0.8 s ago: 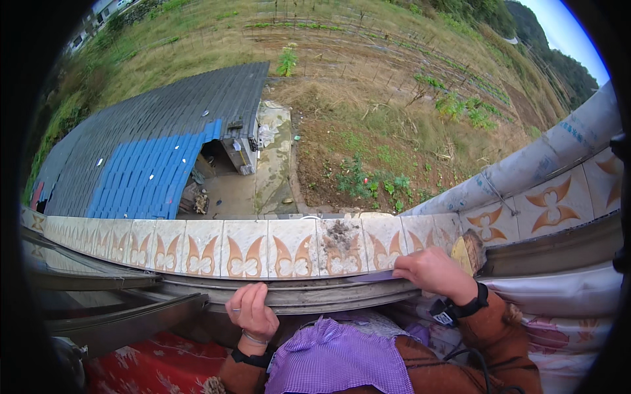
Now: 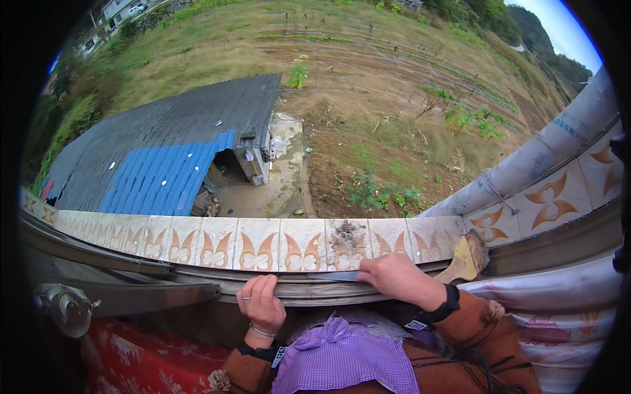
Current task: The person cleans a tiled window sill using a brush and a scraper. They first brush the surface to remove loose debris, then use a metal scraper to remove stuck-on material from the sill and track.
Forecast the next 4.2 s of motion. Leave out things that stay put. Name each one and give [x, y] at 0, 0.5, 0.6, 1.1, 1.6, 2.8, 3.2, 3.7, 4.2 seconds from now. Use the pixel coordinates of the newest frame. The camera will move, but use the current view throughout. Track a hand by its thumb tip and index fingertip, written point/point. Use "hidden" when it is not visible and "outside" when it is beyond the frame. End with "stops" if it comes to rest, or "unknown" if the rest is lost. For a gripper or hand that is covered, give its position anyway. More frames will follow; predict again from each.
thin metal scraper blade: [343, 276] [367, 277] [347, 278] [308, 278] [342, 270] [339, 273] [309, 282] [290, 270] [283, 280]
left hand: [269, 293]/[272, 276] [268, 297]/[266, 284] [269, 299]/[267, 286] [271, 289]/[268, 274] [251, 295]/[254, 267] [258, 298]/[259, 269] [254, 297]/[250, 275] [261, 297]/[261, 268] [243, 310]/[240, 287]
right hand: [358, 279]/[369, 275] [386, 287]/[376, 271] [370, 289]/[358, 275] [327, 286]/[318, 275] [366, 280]/[357, 268] [366, 284]/[357, 271] [329, 291]/[325, 282] [312, 286]/[307, 270] [312, 286]/[307, 277]

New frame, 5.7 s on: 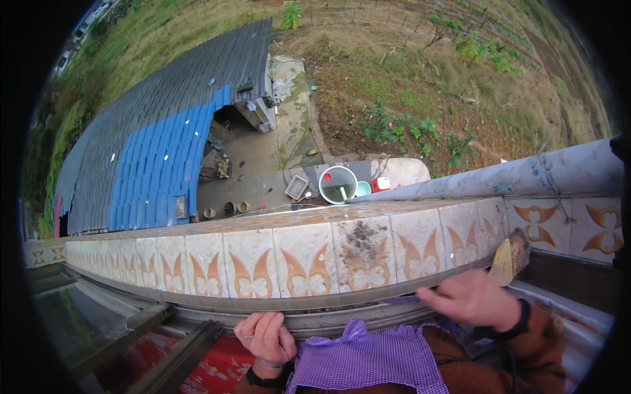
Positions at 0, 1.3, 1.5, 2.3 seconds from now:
right hand: [444, 302]/[422, 290] [394, 319]/[384, 310] [417, 313]/[406, 305] [357, 328]/[358, 320]

